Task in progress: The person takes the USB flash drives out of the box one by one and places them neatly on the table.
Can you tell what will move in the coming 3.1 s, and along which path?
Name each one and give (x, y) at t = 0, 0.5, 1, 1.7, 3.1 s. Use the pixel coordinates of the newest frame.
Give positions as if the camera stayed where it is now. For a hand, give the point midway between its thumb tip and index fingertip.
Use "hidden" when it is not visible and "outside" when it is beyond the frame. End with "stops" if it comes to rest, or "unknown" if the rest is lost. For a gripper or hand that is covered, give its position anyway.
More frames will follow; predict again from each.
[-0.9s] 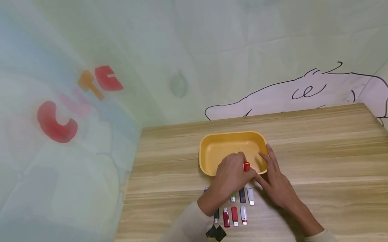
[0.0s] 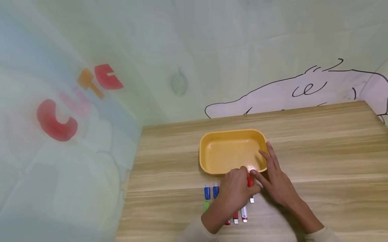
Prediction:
red USB flash drive: (250, 181) (250, 193) (252, 202) hidden hidden
left hand: (244, 183) (243, 194) (245, 199) (245, 201) (247, 205)

